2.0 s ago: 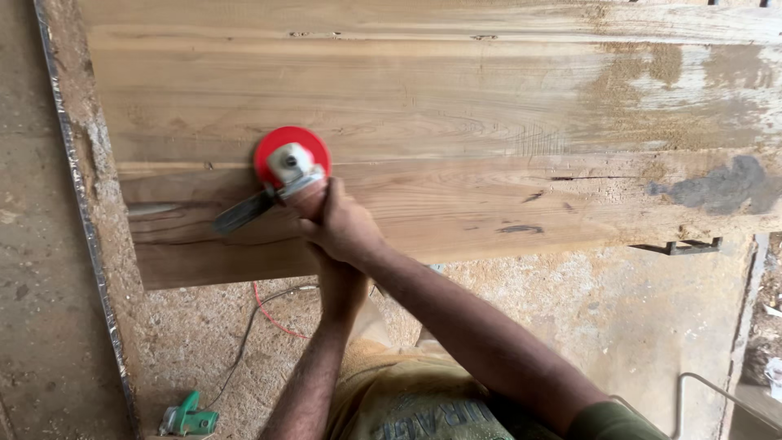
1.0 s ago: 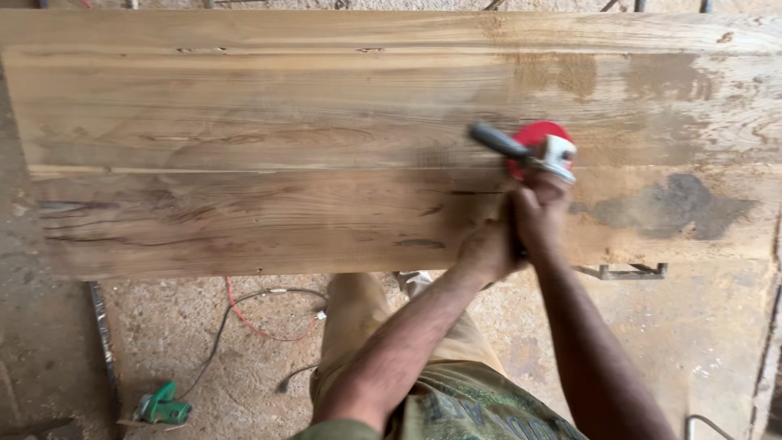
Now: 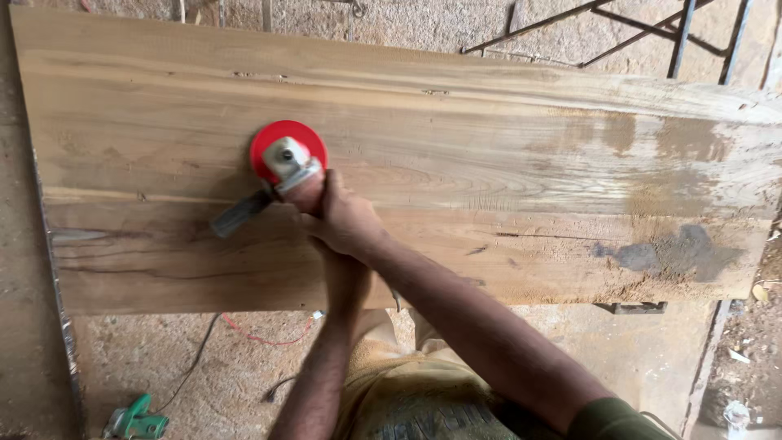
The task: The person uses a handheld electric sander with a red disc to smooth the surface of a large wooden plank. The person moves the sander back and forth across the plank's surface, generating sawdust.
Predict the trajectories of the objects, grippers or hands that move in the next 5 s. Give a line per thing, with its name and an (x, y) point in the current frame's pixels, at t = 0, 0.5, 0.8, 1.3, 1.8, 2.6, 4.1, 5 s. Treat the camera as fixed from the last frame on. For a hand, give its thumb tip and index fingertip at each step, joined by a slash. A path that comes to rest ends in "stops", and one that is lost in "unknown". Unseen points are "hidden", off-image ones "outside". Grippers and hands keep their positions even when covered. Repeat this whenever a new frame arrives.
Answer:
electric sander with red disc: (292, 169) (533, 135) (583, 161) (315, 178) (413, 204) (552, 200) (538, 216) (620, 214)
left hand: (367, 232)/(313, 216) (536, 226)/(500, 178) (559, 244)/(539, 190) (366, 259)/(335, 237) (462, 285)/(418, 257) (571, 283)/(539, 253) (576, 295)/(531, 255) (626, 283)/(590, 241)
right hand: (299, 214)/(332, 172) (514, 172)/(536, 154) (553, 188)/(563, 181) (316, 235)/(347, 199) (417, 255)/(443, 218) (538, 236)/(563, 218) (524, 253)/(546, 232) (594, 238)/(617, 227)

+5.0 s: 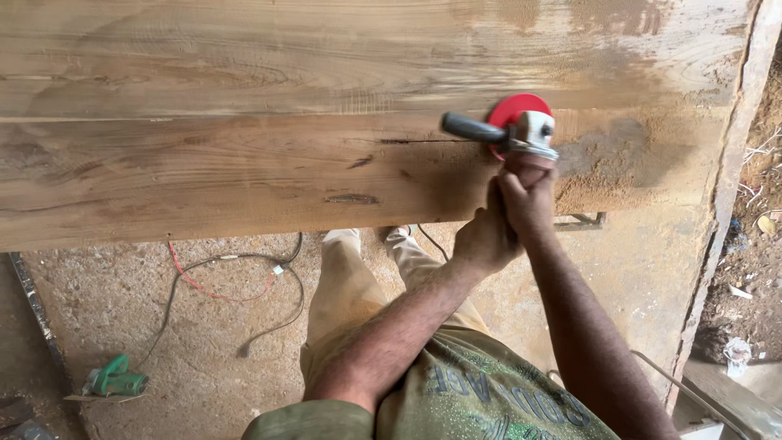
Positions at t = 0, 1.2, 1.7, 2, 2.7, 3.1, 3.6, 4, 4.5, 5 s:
electric sander with red disc: (529, 142) (409, 141) (485, 140) (534, 162) (368, 155) (489, 159) (193, 215) (304, 165) (420, 165) (150, 207)
left hand: (530, 222)/(494, 178) (450, 228)/(405, 193) (497, 228)/(461, 191) (520, 249)/(491, 196) (412, 244)/(392, 212) (483, 251)/(452, 206) (283, 262)/(235, 243) (373, 241)/(342, 215) (427, 254)/(401, 221) (240, 266)/(201, 246)
right hand: (505, 175)/(540, 161) (398, 189)/(434, 167) (463, 182)/(498, 151) (505, 190)/(542, 175) (364, 207)/(397, 177) (467, 194)/(496, 166) (205, 261)/(233, 214) (308, 210)/(336, 181) (409, 199)/(440, 179) (156, 253)/(197, 211)

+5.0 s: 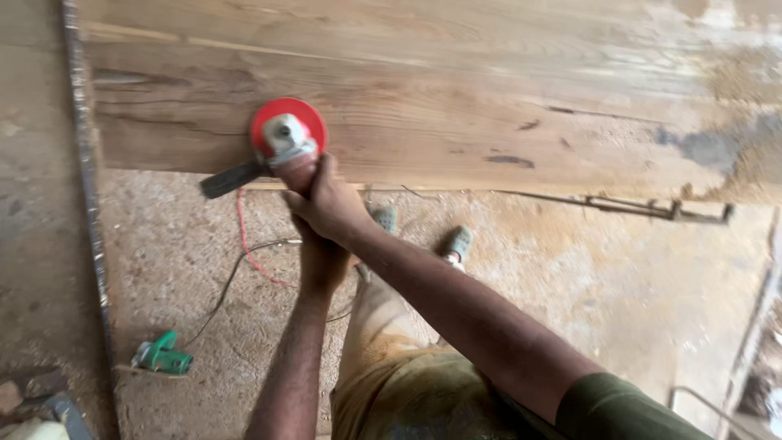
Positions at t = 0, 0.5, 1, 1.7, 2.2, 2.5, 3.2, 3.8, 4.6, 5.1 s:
electric sander with red disc: (288, 145) (478, 150) (376, 157) (539, 184) (657, 189) (552, 163) (408, 143) (608, 168) (152, 161) (166, 130)
left hand: (366, 221)/(326, 195) (496, 243)/(458, 203) (416, 234)/(402, 199) (552, 278)/(522, 232) (637, 276)/(614, 223) (539, 251)/(538, 219) (448, 223)/(429, 189) (573, 267)/(550, 196) (227, 225)/(187, 215) (236, 203)/(186, 188)
right hand: (289, 195)/(327, 159) (460, 191)/(494, 178) (368, 204)/(408, 177) (514, 222)/(545, 208) (620, 211)/(648, 209) (527, 197)/(560, 177) (403, 188)/(437, 161) (569, 193)/(602, 187) (176, 209)/(206, 163) (200, 176)/(227, 131)

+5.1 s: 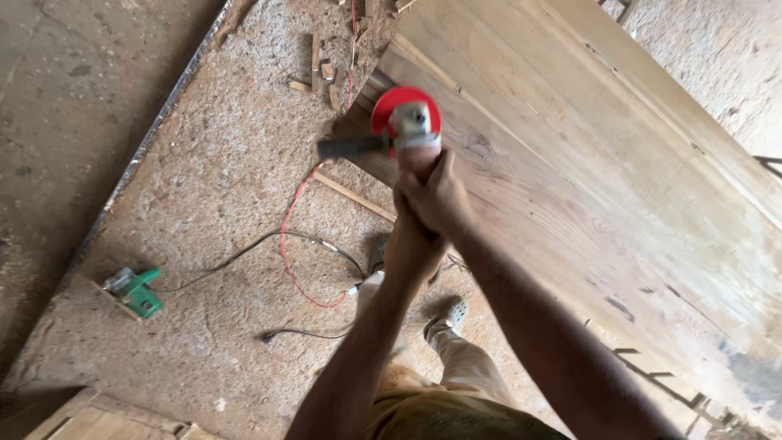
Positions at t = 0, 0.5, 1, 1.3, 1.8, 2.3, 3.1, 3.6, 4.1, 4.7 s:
electric sander with red disc: (413, 131) (402, 102) (410, 180) (459, 130) (418, 139) (406, 134) (465, 187) (378, 170) (424, 251) (468, 257)
left hand: (454, 224)/(398, 181) (456, 194)/(399, 166) (460, 255)/(403, 220) (503, 217)/(445, 173) (469, 217)/(421, 195) (470, 218)/(419, 204) (493, 272)/(448, 226) (442, 257)/(394, 227) (455, 337)/(411, 296) (475, 342)/(445, 297)
right hand: (403, 175)/(436, 155) (399, 146)/(432, 118) (404, 224)/(439, 189) (448, 173)/(479, 149) (418, 189)/(444, 144) (405, 186)/(433, 153) (453, 224)/(484, 204) (384, 209)/(414, 174) (415, 292)/(448, 264) (446, 292)/(488, 274)

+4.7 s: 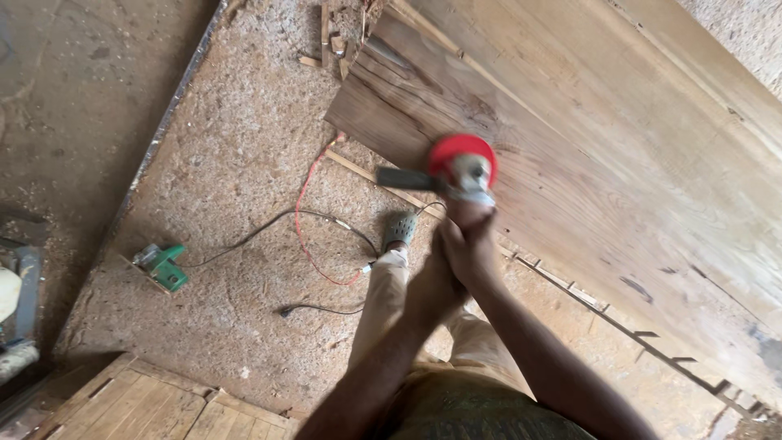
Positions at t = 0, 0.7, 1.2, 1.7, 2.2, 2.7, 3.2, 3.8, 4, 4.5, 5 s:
electric sander with red disc: (468, 182) (481, 144) (516, 164) (390, 81) (537, 191) (449, 120) (539, 198) (499, 169) (572, 216) (482, 167) (617, 245)
left hand: (476, 270)/(444, 224) (489, 233)/(464, 194) (514, 247)/(483, 203) (424, 178)/(380, 140) (522, 271)/(492, 215) (471, 210)/(435, 167) (526, 277)/(501, 227) (489, 255)/(475, 214) (551, 295)/(524, 245) (504, 252)/(466, 215) (589, 304)/(570, 267)
right hand: (446, 222)/(493, 205) (460, 184)/(493, 171) (490, 192)/(516, 180) (374, 126)/(414, 112) (506, 215)/(534, 214) (430, 161)/(461, 151) (514, 221)/(529, 215) (479, 201)/(504, 194) (548, 239)/(561, 240) (470, 206)/(494, 191) (590, 256)/(607, 253)

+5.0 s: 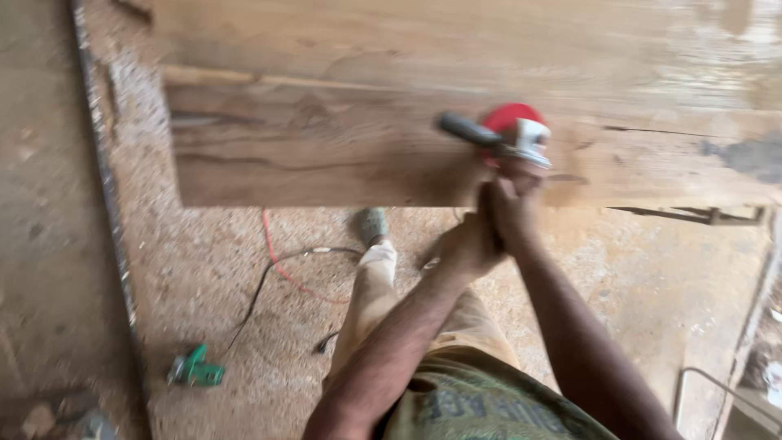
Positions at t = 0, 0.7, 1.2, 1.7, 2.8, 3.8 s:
electric sander with red disc: (523, 148) (225, 214) (452, 179) (272, 201) (389, 174) (617, 183)
left hand: (515, 234)/(485, 201) (310, 264)/(261, 248) (453, 272)/(423, 232) (338, 258)/(297, 234) (425, 251)/(399, 223) (606, 262)/(582, 236)
right hand: (502, 176)/(526, 159) (235, 259)/(269, 213) (433, 216)/(472, 198) (280, 247)/(314, 213) (390, 206)/(395, 195) (591, 209)/(618, 200)

